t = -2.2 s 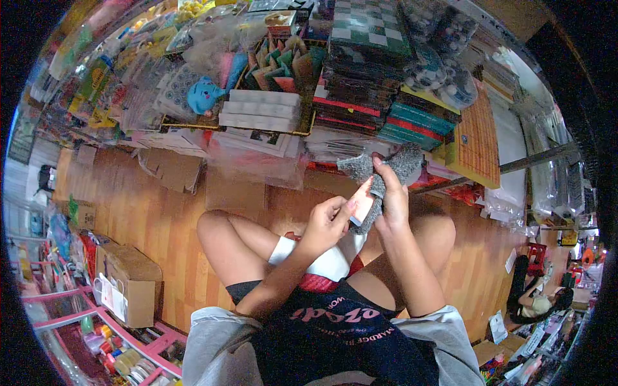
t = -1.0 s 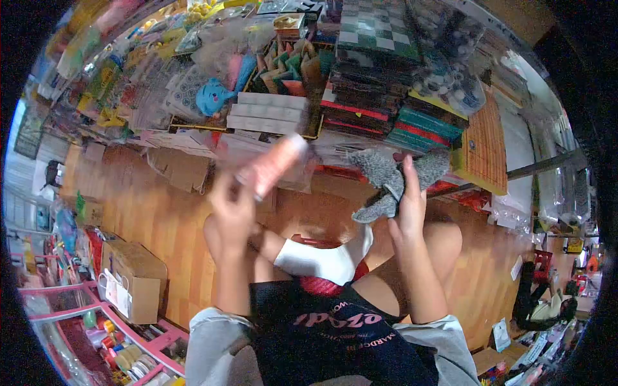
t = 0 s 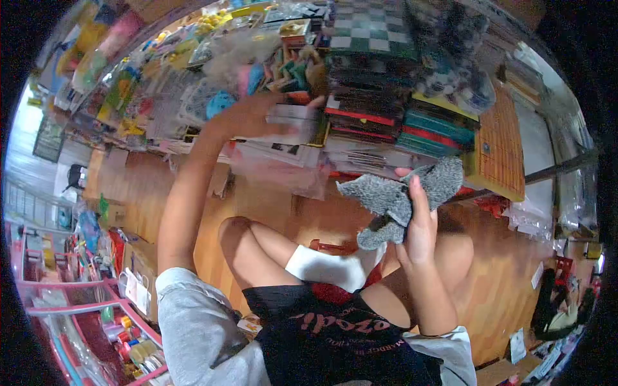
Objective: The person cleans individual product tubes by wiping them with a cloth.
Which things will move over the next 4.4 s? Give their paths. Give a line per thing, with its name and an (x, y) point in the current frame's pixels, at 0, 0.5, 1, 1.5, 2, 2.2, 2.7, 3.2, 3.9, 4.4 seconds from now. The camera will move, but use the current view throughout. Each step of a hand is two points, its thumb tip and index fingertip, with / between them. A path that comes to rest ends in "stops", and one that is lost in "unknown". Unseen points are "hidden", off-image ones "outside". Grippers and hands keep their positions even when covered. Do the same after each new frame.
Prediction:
grey cleaning cloth: (398, 199) (386, 198) (377, 204) (388, 201) (395, 201) (401, 197) (407, 197) (404, 199) (405, 199) (410, 199)
stack of clear plastic boxes: (288, 123) (290, 114) (283, 112) (228, 104) (165, 87) (178, 90) (152, 75) (164, 113) stops
left hand: (292, 134)/(296, 98) (279, 134)/(283, 89) (272, 134)/(272, 86) (221, 126)/(191, 93) (168, 95)/(148, 79) (178, 83)/(159, 70) (135, 69)/(141, 70) (157, 112)/(162, 113) (322, 203)/(317, 197) (378, 271)/(372, 262)
right hand: (412, 181)/(405, 172) (398, 179)/(390, 171) (383, 187)/(380, 180) (398, 182)/(393, 173) (409, 181)/(400, 172) (414, 177)/(404, 169) (421, 179)/(410, 173) (419, 179)/(412, 174) (423, 178)/(412, 170) (420, 180)/(418, 169)

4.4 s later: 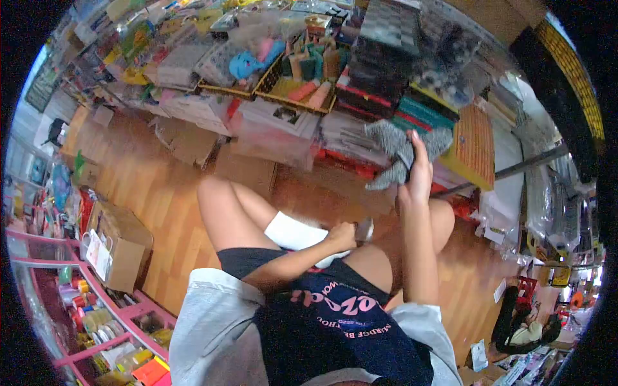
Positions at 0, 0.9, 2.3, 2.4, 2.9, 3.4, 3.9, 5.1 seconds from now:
grey cleaning cloth: (404, 152) (403, 150) (367, 138) (371, 138) (347, 142) (335, 154) (275, 85) (302, 90)
coral orange tube: (303, 91) (303, 91) (352, 167) (356, 163) (341, 172) (319, 174) (294, 194) (299, 204)
left hand: (359, 241)/(353, 233) (335, 241)/(330, 229) (343, 161)/(357, 170) (342, 165)/(352, 176) (336, 170)/(335, 168) (320, 175)/(323, 181) (291, 199)/(288, 206) (298, 206)/(293, 212)
right hand: (414, 135)/(411, 132) (413, 135)/(407, 130) (350, 138)/(354, 140) (356, 133)/(360, 136) (348, 140)/(353, 135) (328, 152)/(338, 139) (278, 87)/(276, 78) (317, 98)/(300, 92)

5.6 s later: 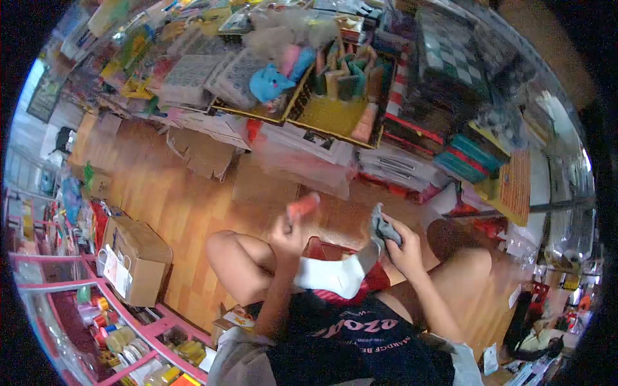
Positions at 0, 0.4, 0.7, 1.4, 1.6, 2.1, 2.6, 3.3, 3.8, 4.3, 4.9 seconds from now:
grey cleaning cloth: (382, 228) (373, 228) (379, 227) (382, 226) (381, 228) (377, 229) (407, 214) (416, 223) (415, 227) (406, 229) (333, 245)
pale peach tube: (365, 123) (365, 123) (365, 123) (365, 123) (365, 123) (365, 123) (366, 154) (393, 237) (385, 242) (384, 229) (337, 238)
coral orange tube: (302, 207) (301, 99) (303, 107) stops
left hand: (297, 213)/(293, 219) (299, 96)/(288, 102) (306, 99)/(292, 104) (316, 93)/(300, 99) (314, 96)/(295, 99) (369, 124)/(355, 121) (359, 162)/(353, 156) (394, 248)/(388, 238) (380, 239)/(381, 241) (375, 243)/(378, 222) (320, 240)/(330, 234)
right hand: (390, 241)/(385, 217) (384, 243)/(379, 215) (391, 247)/(388, 215) (392, 248)/(391, 215) (392, 248)/(390, 217) (393, 248)/(385, 219) (423, 207)/(413, 197) (407, 209)/(406, 206) (402, 216)/(405, 207) (404, 207)/(403, 209) (319, 264)/(330, 223)

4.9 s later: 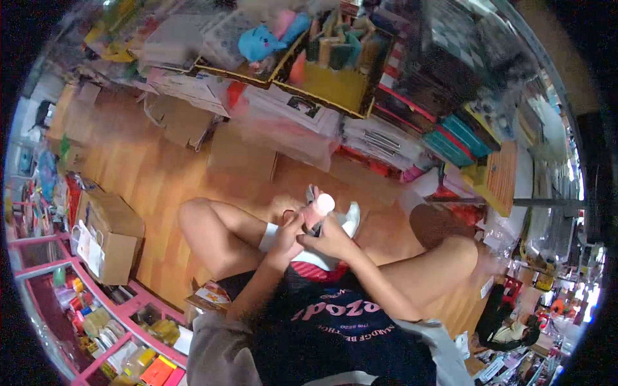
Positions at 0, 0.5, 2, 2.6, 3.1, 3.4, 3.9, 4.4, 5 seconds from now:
grey cleaning cloth: (314, 217) (297, 206) (303, 209) (298, 217) (303, 199) (308, 204) (298, 202) (303, 202) (307, 217)
pale peach tube: (318, 210) (350, 98) (313, 73) stops
green tube: (340, 55) (340, 55) (340, 55) (303, 211) (302, 217) (323, 185) (315, 208) (306, 203) (313, 197)
left hand: (300, 211)/(310, 205) (281, 192)/(290, 185) (287, 196)/(295, 193) (293, 200)/(306, 196) (292, 198)/(306, 194) (300, 200)/(309, 193) (290, 196)/(300, 193) (290, 194)/(307, 189) (313, 205)/(308, 192)
right hand: (299, 236)/(312, 193) (346, 103)/(351, 93) (344, 51)/(351, 42) (306, 191)/(306, 189) (304, 230)/(314, 199) (319, 194)/(331, 172) (321, 198)/(314, 193) (311, 197)/(314, 194) (320, 196)/(322, 187)

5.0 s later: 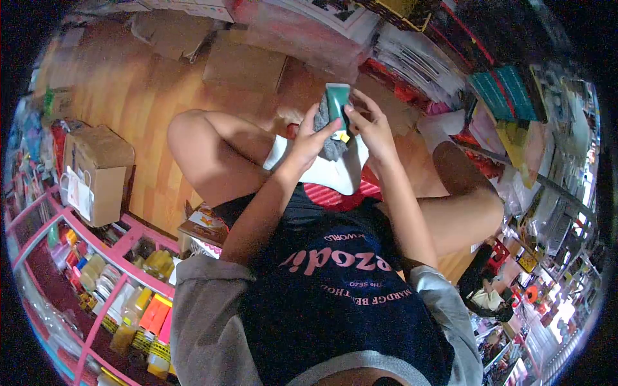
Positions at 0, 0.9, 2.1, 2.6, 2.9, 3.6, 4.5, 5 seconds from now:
grey cleaning cloth: (327, 133) (327, 133) (329, 145) (334, 147) (333, 138) (323, 125) stops
green tube: (338, 110) (334, 106) (345, 113) (359, 127) (382, 106) outside outside outside
left hand: (338, 120)/(331, 104) (329, 114)/(332, 105) (335, 119)/(342, 114) (346, 133)/(347, 123) (320, 108)/(337, 114) (306, 101)/(321, 101) (309, 100)/(328, 100) (309, 101)/(327, 101)
right hand: (348, 110)/(350, 100) (337, 135)/(346, 127) (346, 135)/(352, 131) (368, 113)/(370, 110) (398, 98)/(399, 92) outside outside outside

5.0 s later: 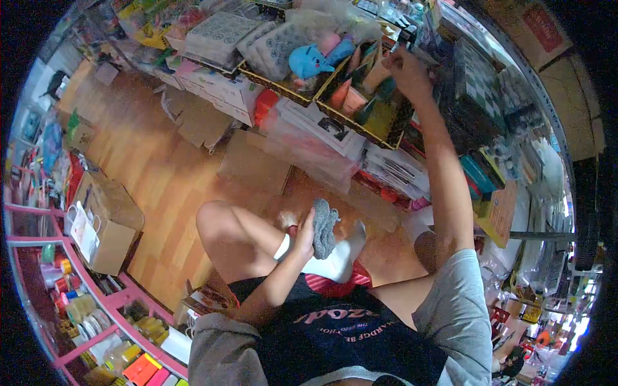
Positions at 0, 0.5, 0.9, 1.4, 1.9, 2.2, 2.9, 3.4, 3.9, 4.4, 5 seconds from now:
grey cleaning cloth: (323, 228) (322, 223) (335, 221) (326, 206) (321, 218) (323, 216) (320, 210) (325, 212) (331, 216) (327, 222) (330, 221)
pale yellow tube: (379, 71) (345, 208) (331, 238) (327, 216) (329, 211) (332, 206) (324, 223) (326, 231) (328, 236) (332, 227) (338, 218)
left hand: (313, 208)/(326, 208) (307, 208)/(322, 205) (332, 220)/(336, 214) (311, 211)/(325, 209) (309, 211)/(322, 208) (318, 213)/(328, 207) (307, 208)/(322, 204) (311, 208)/(325, 208) (316, 209)/(330, 211) (318, 210)/(333, 212) (330, 219)/(333, 212)
right hand: (385, 63)/(392, 58) (356, 181)/(356, 177) (344, 217)/(351, 207) (317, 234)/(328, 210) (329, 225)/(337, 203) (333, 218)/(341, 197) (332, 224)/(334, 213) (330, 229)/(333, 209) (332, 261)/(336, 212) (331, 252)/(346, 203) (333, 242)/(354, 198)

